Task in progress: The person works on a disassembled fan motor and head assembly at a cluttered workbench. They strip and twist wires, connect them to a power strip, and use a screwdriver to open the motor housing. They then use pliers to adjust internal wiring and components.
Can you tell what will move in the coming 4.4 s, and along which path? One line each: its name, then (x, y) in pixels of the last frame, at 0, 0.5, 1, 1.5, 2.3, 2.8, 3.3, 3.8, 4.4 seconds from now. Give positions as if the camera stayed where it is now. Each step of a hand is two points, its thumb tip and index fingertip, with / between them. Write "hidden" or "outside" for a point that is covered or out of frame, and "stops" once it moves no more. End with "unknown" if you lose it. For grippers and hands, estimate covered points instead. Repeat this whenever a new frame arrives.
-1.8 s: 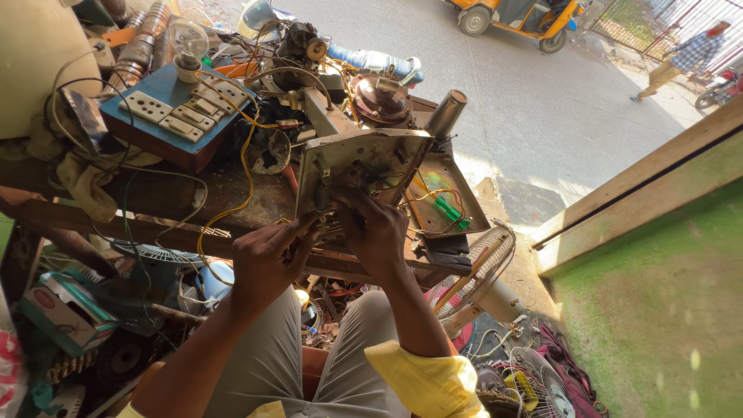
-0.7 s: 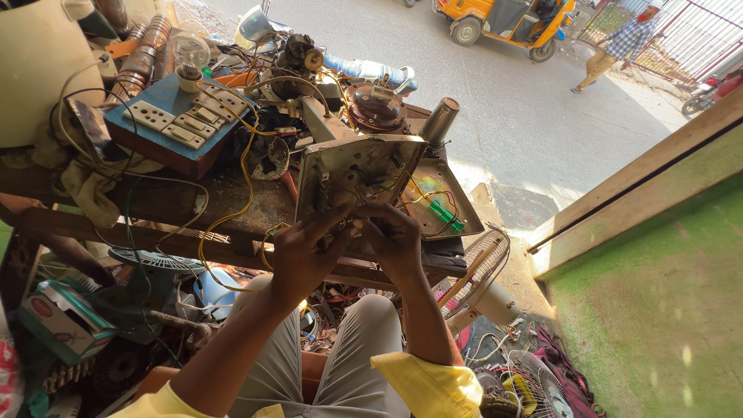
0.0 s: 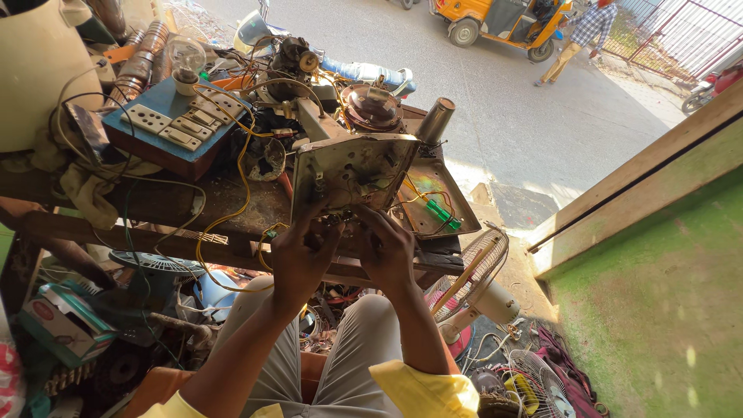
left hand: (338, 228)/(326, 205) (330, 229)/(325, 225) (324, 232)/(325, 233) (325, 226)/(332, 238) (303, 228)/(313, 242) (313, 269)/(320, 257) (319, 237)/(315, 221) (336, 228)/(332, 222) (347, 251)/(343, 245)
right hand: (359, 226)/(357, 211) (347, 238)/(346, 219) (351, 245)/(341, 220) (347, 246)/(337, 220) (332, 242)/(335, 213) (368, 214)/(368, 206) (365, 236)/(367, 225) (363, 252)/(363, 240) (373, 250)/(380, 241)

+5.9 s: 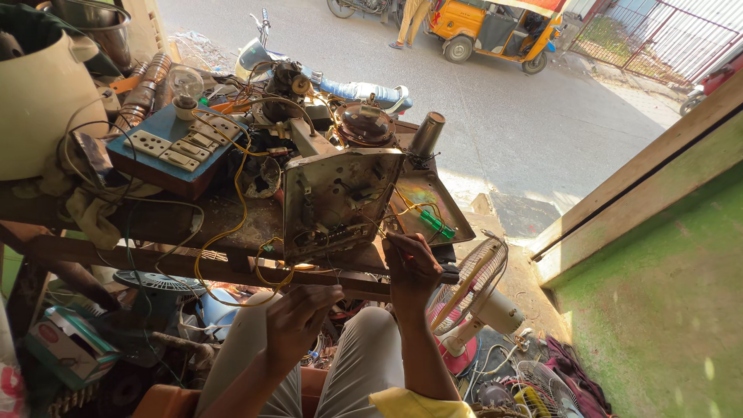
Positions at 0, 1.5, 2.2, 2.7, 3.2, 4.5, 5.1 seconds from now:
left hand: (331, 298)/(336, 291) (350, 251)/(366, 236) (358, 254)/(367, 236) (361, 250)/(366, 232) (363, 248)/(367, 232) (265, 211)/(274, 204) (277, 142)/(271, 136)
right hand: (384, 244)/(388, 233) (375, 248)/(380, 241) (367, 251)/(371, 249) (372, 248)/(380, 236) (371, 244)/(376, 236) (411, 248)/(428, 237) (404, 253)/(417, 240)

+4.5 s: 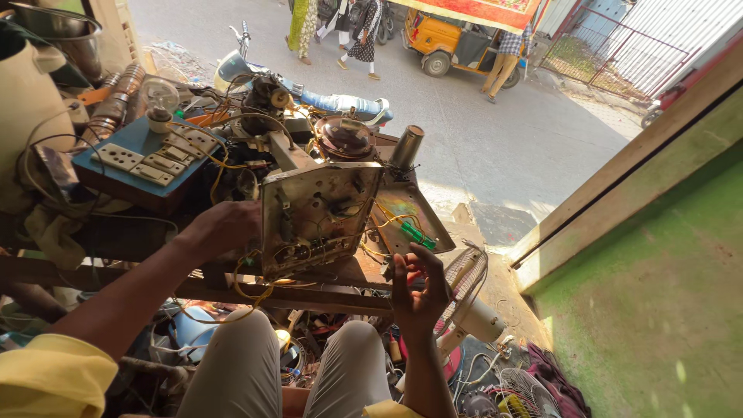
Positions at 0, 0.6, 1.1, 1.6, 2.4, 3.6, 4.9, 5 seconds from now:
red-handled pliers: hidden hidden (155, 216) (181, 305) (408, 308) (370, 256) (398, 257) (403, 256)
left hand: (251, 224)/(260, 217) (263, 156)/(258, 150) (206, 186)/(193, 169) (282, 386)/(248, 358) (314, 266)/(311, 252) (332, 243)/(326, 205) (323, 254)/(337, 238) (319, 256)/(333, 238)
right hand: (398, 259)/(414, 247) (391, 264)/(403, 250) (385, 266)/(395, 254) (359, 340)/(309, 305) (402, 344)/(387, 344) (368, 287)/(364, 254) (381, 273)/(398, 249) (385, 272)/(400, 249)

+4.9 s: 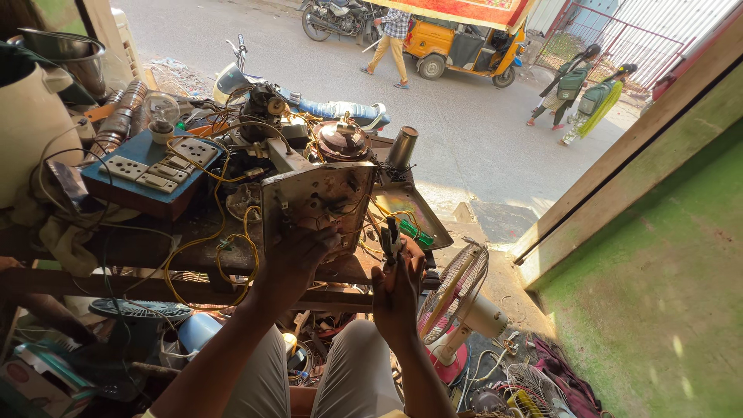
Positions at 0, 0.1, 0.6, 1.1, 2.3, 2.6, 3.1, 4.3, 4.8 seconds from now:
red-handled pliers: (392, 253) (397, 251) (375, 259) (355, 259) (354, 258) (357, 264) (402, 246) (362, 282) (366, 291)
left hand: (319, 253)/(332, 237) (316, 255)/(328, 236) (331, 240)/(334, 228) (333, 241)/(330, 234) (337, 248)/(336, 242) (336, 246)/(334, 242) (314, 244)/(322, 230) (311, 278)/(301, 248) (319, 287)/(310, 264)
right hand: (377, 269)/(393, 244) (381, 268)/(395, 244) (372, 274)/(371, 246) (355, 279)/(353, 258) (355, 293)/(361, 286) (371, 287)/(349, 274) (389, 293)/(383, 259) (373, 309)/(361, 293) (366, 303)/(365, 290)

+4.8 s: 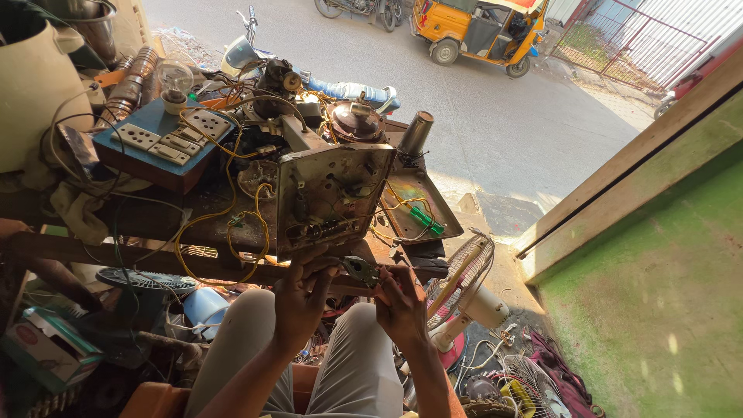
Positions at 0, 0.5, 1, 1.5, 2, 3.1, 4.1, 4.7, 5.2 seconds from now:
red-handled pliers: (378, 279) (373, 281) (364, 289) (364, 282) (354, 302) (355, 286) (434, 235) (425, 227) (428, 234)
push-button fan switch block with wires: (326, 229) (326, 229) (326, 229) (326, 229) (326, 229) (326, 229) (333, 231) (335, 233) (341, 230)
left hand: (333, 272)/(325, 248) (327, 271)/(314, 255) (331, 265)/(334, 257) (326, 263)/(331, 254) (326, 267)/(328, 262) (333, 272)/(339, 265) (332, 252)/(334, 240) (332, 248)/(331, 236) (335, 243)/(338, 229)
right hand: (378, 291)/(378, 278) (374, 295)/(373, 283) (351, 300)/(356, 300) (359, 291)/(365, 272) (355, 315)/(350, 319) (348, 309)/(342, 297) (419, 262)/(423, 253) (422, 236)/(424, 220) (385, 238)/(395, 228)

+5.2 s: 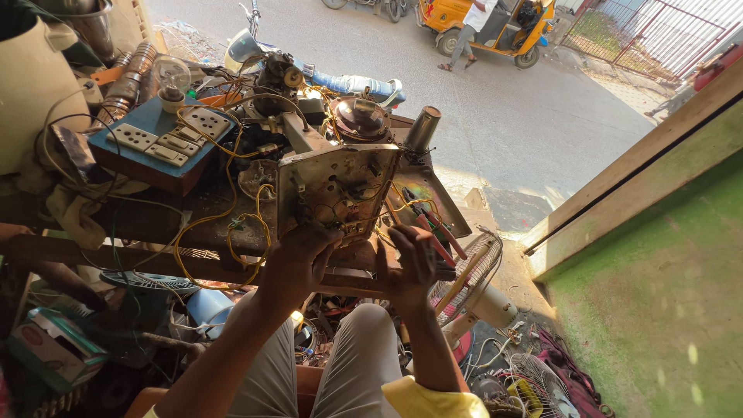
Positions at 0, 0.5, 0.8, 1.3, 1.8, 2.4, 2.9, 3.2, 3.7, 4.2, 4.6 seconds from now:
left hand: (335, 246)/(338, 232) (335, 243)/(339, 229) (337, 239)/(341, 229) (337, 240)/(342, 231) (336, 242)/(342, 231) (334, 243)/(340, 233) (327, 245)/(335, 233) (335, 248)/(342, 237) (305, 228)/(317, 202) (308, 216)/(317, 203) (306, 213)/(308, 204)
right hand: (386, 241)/(397, 231) (351, 240)/(350, 228) (353, 240)/(351, 230) (361, 243)/(352, 242) (352, 240)/(347, 245) (347, 241)/(347, 240) (344, 249)/(345, 235) (348, 245)/(347, 242) stops

